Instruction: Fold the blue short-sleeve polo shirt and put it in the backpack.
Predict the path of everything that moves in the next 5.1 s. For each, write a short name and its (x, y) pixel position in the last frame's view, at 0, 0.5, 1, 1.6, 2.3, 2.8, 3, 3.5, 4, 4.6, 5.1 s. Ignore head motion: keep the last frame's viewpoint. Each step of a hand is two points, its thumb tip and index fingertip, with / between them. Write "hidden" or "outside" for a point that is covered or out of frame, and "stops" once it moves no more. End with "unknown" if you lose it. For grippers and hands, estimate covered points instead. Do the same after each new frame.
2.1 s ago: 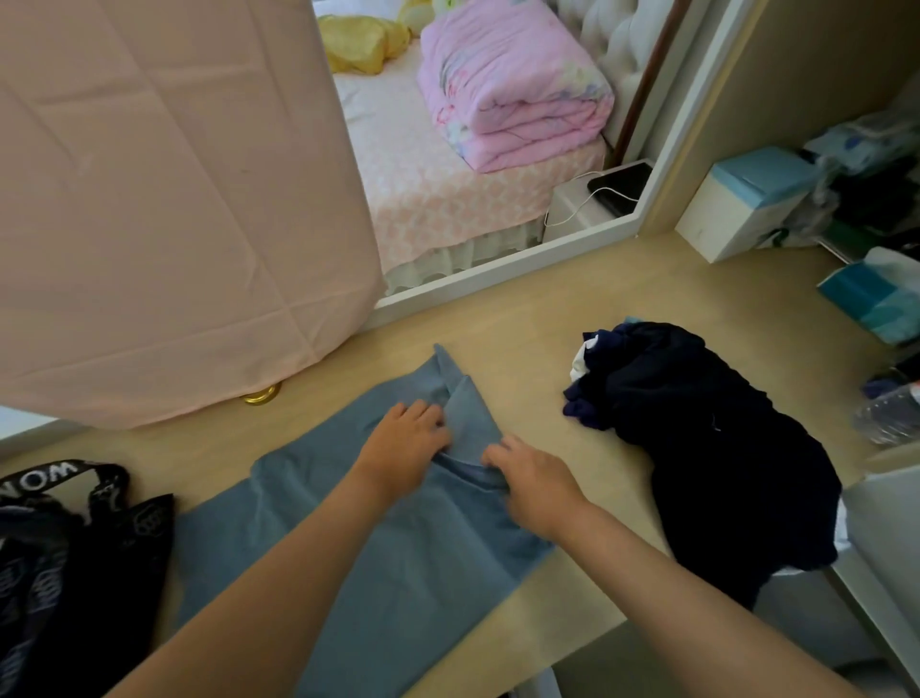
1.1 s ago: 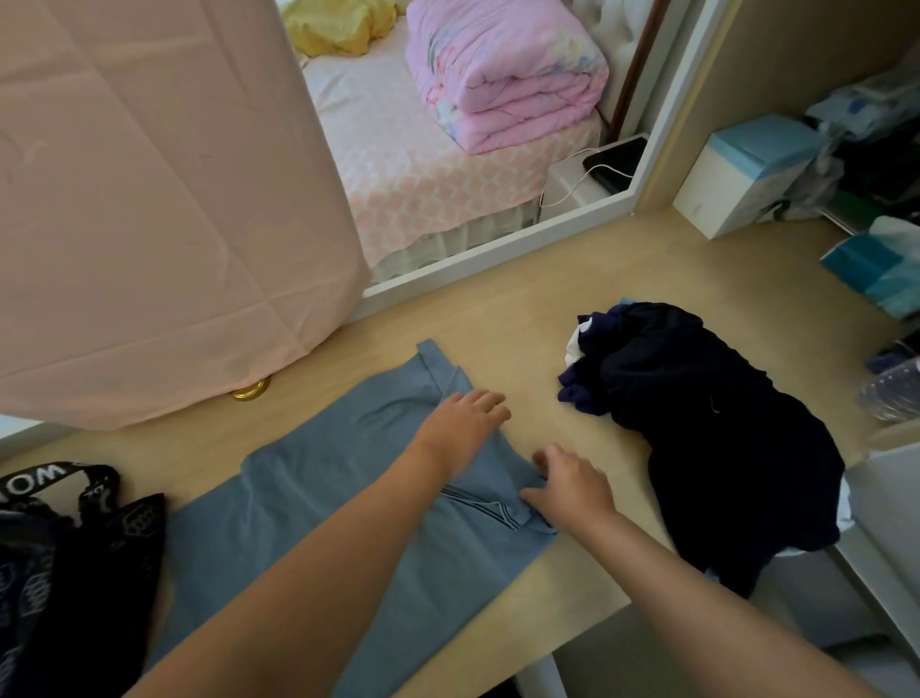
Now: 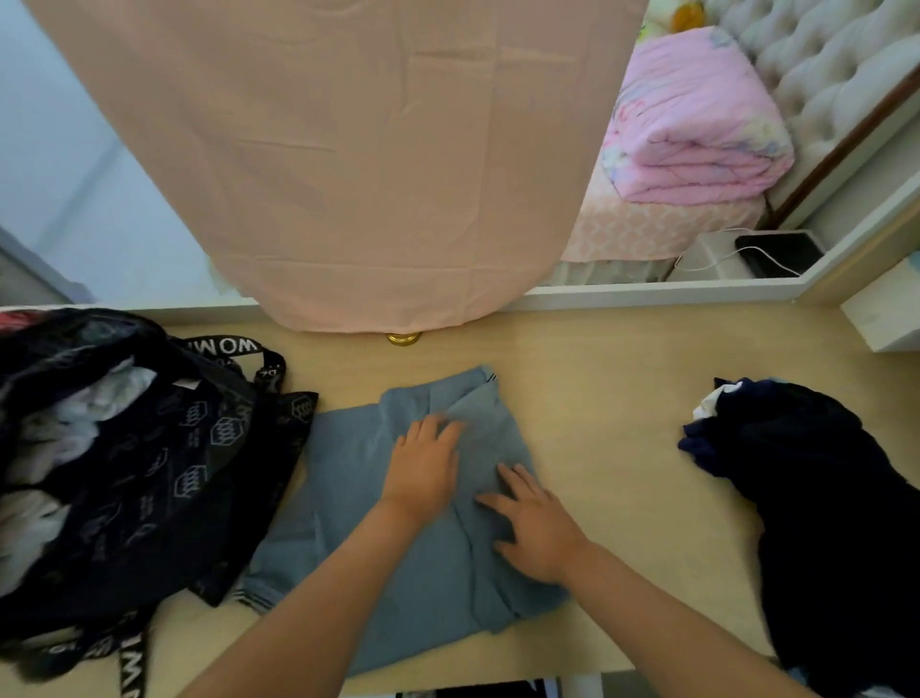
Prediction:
blue polo shirt: (410, 525) (430, 508) (426, 490) (445, 487) (436, 521) (459, 500) (461, 497) (461, 487) (464, 510) (467, 505) (435, 495)
left hand: (447, 460)/(457, 433) (456, 415)/(478, 380) (388, 542)/(375, 509) (332, 656)/(347, 610) (285, 624)/(288, 619) (352, 561)/(382, 525) (336, 577)/(374, 528) (359, 529)/(380, 517) (433, 445)/(438, 436) (443, 524)/(459, 493) (412, 494)/(432, 467)
right hand: (495, 542)/(477, 488) (498, 552)/(474, 464) (477, 463)/(486, 418) (431, 561)/(426, 542) (352, 681)/(350, 607) (429, 522)/(436, 532) (452, 524)/(465, 513) (439, 595)/(444, 548) (536, 504)/(540, 508) (503, 504)/(494, 468) (483, 506)/(497, 502)

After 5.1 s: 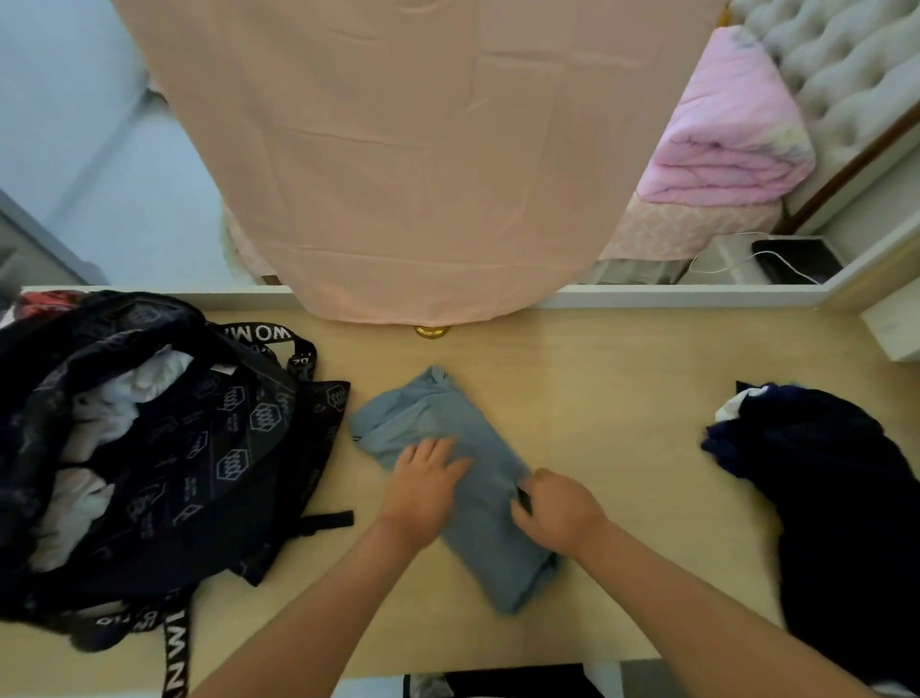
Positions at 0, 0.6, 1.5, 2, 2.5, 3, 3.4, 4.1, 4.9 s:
blue polo shirt: (467, 486) (441, 514) (429, 502) (426, 472) (432, 471) (448, 460) (439, 449) (414, 490) (77, 526)
left hand: (447, 485)/(464, 458) (459, 660)/(450, 566) (393, 513)/(389, 491) (443, 554)/(426, 485) (404, 495)/(402, 495) (447, 472)/(443, 429) (429, 433)/(387, 405) (396, 480)/(396, 470) (22, 559)/outside
right hand: (515, 498)/(526, 494) (516, 609)/(463, 537) (474, 491)/(476, 497) (463, 545)/(445, 481) (474, 469)/(478, 477) (493, 433)/(492, 411) (449, 440)/(450, 405) (423, 506)/(410, 435) (150, 470)/(112, 453)

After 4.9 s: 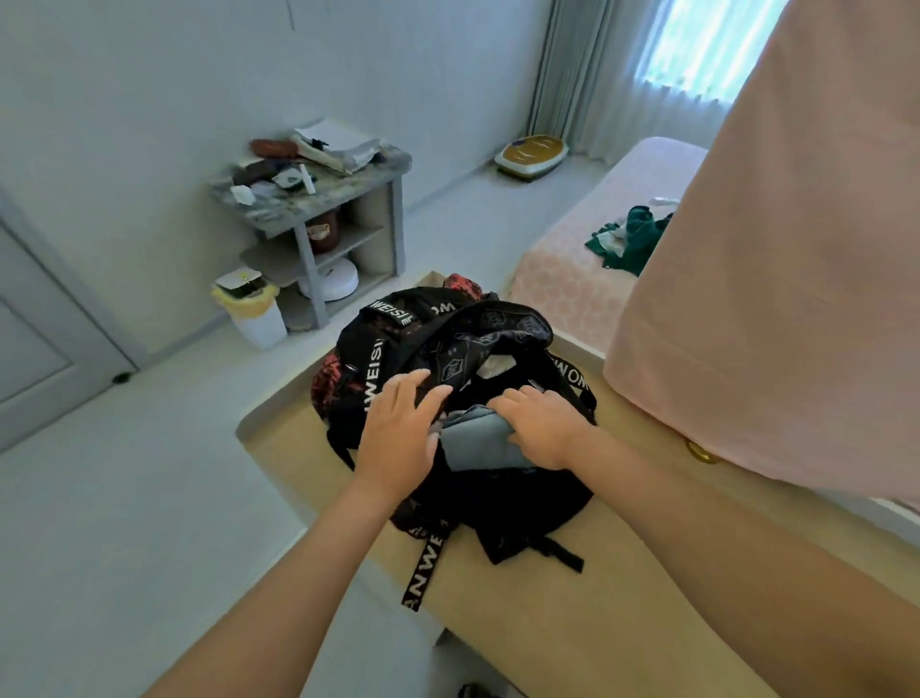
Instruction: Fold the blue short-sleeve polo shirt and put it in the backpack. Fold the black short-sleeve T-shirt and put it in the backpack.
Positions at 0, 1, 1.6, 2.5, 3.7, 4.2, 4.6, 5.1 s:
blue polo shirt: (482, 442) (438, 436) (429, 445) (426, 428) stops
left hand: (433, 439)/(440, 392) (444, 445)/(451, 415) (438, 471)/(428, 430) (579, 463)/(574, 450) outside outside outside outside
right hand: (511, 431)/(492, 405) (456, 441)/(450, 422) (452, 436)/(457, 402) (602, 460)/(592, 449) outside outside outside outside

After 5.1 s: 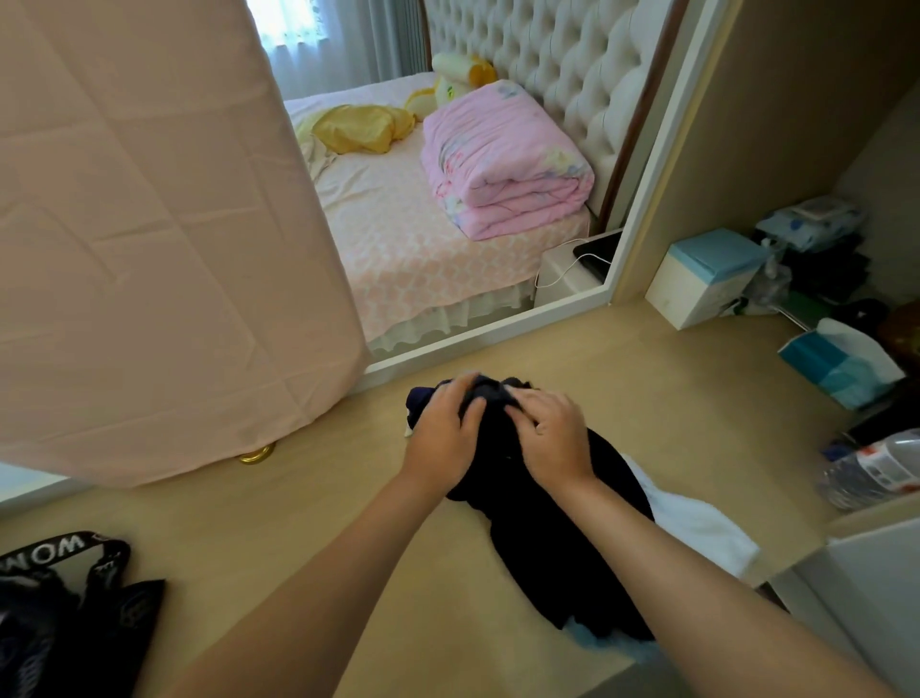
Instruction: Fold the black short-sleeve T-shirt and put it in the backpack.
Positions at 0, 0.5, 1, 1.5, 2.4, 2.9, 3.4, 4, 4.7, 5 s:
black Superman T-shirt: (546, 525) (513, 536) (462, 539) (360, 548) (319, 570) (389, 542) (266, 546) (203, 542) (255, 522) (251, 524)
navy blue garment: (420, 402) (420, 402) (420, 402) (310, 460) (340, 465) (351, 448) (403, 446) (380, 458) (441, 433) (479, 426)
white garment: (697, 525) (609, 461) (544, 469) (458, 468) stops
left hand: (479, 399)/(478, 372) (378, 429)/(396, 418) (365, 461)/(369, 458) (330, 528)/(333, 491) (359, 497)/(351, 498) (395, 474)/(398, 485) (194, 461)/(203, 462) (300, 610)/(318, 553) (335, 546)/(356, 504) (217, 531)/(226, 528)
right hand: (512, 403)/(504, 389) (460, 452)/(481, 418) (429, 446)/(440, 451) (391, 494)/(381, 479) (406, 429)/(410, 428) (413, 429)/(397, 413) (459, 387)/(449, 382) (402, 518)/(363, 486) (434, 501)/(399, 429) (472, 452)/(443, 418)

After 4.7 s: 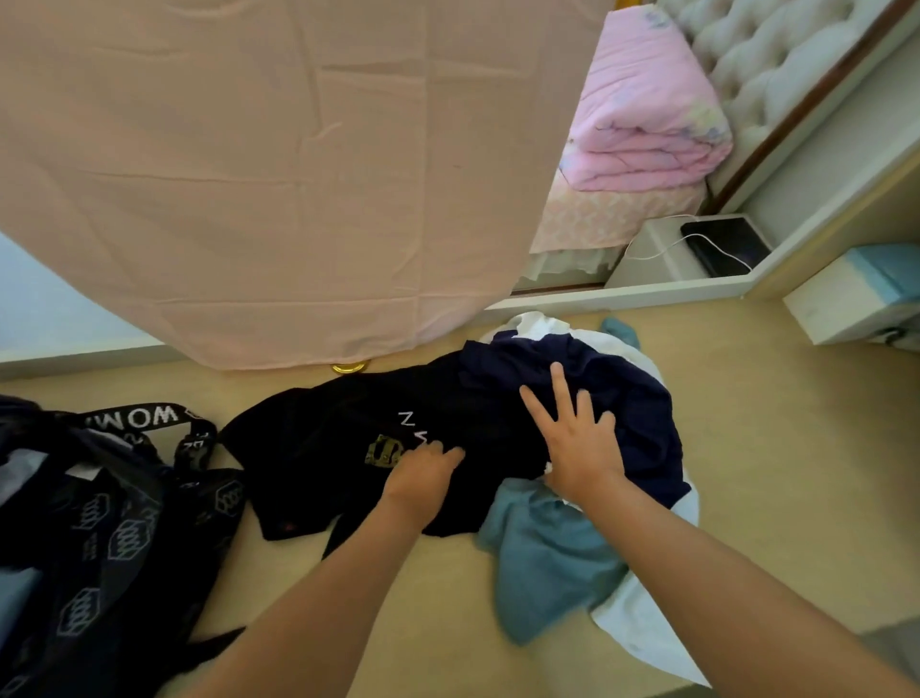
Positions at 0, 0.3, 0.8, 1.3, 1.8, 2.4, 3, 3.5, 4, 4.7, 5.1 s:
black Superman T-shirt: (381, 446) (381, 449) (355, 484) (369, 582) (409, 562) (373, 604) (393, 581) (361, 580) outside hidden outside
navy blue garment: (604, 403) (641, 404) (605, 419) stops
left hand: (431, 483)/(455, 446) (322, 441)/(327, 439) (410, 538)/(429, 513) (334, 587)/(354, 544) (325, 581)/(308, 523) (216, 477)/(240, 442) (291, 516)/(268, 442) (275, 464)/(285, 454) outside unknown
right hand: (545, 465)/(530, 382) (599, 426)/(570, 381) (460, 508)/(425, 448) (371, 520)/(329, 465) (410, 500)/(414, 475) (360, 536)/(350, 495) (368, 467)/(369, 453) (353, 377)/(358, 382) (210, 398)/(292, 394) unknown

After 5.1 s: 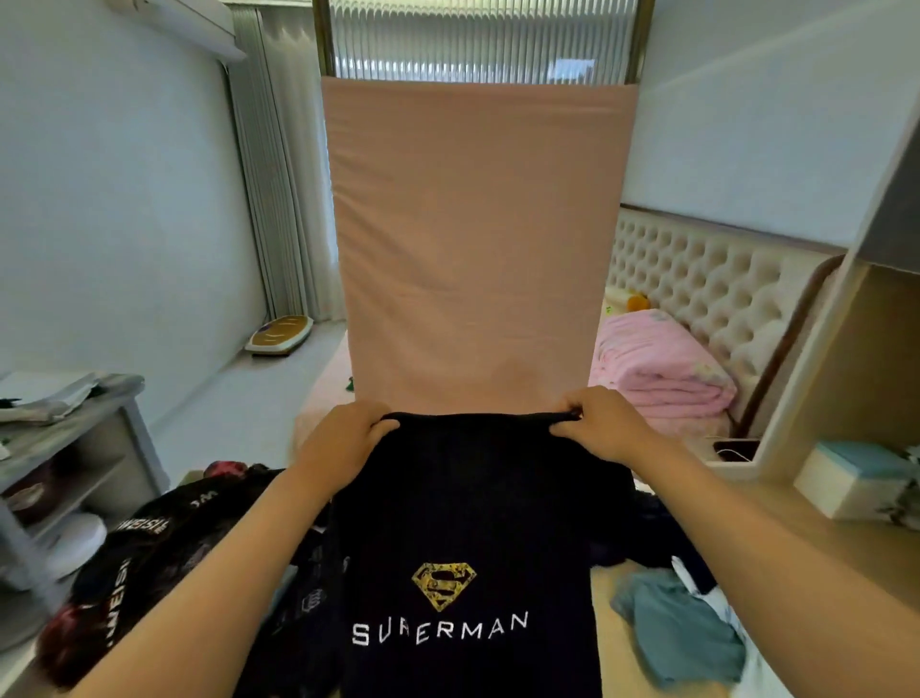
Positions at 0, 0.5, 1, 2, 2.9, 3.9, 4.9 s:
black Superman T-shirt: (463, 576) (464, 555) (487, 594) (488, 606) (499, 596) (496, 574) (518, 571)
navy blue garment: (658, 533) (658, 533) (658, 533) (658, 533) (658, 533) (706, 516) (713, 514)
left hand: (394, 416)/(387, 433) (409, 446)/(409, 448) (464, 583)/(461, 553) (481, 681)/(466, 662) (467, 610)/(468, 606) (547, 572)/(538, 545) (540, 500)/(548, 500)
right hand: (553, 431)/(561, 432) (522, 453)/(525, 458) (520, 570)/(515, 539) (538, 697)/(526, 660) (566, 598)/(553, 592) (651, 537)/(642, 511) (569, 521)/(568, 521)

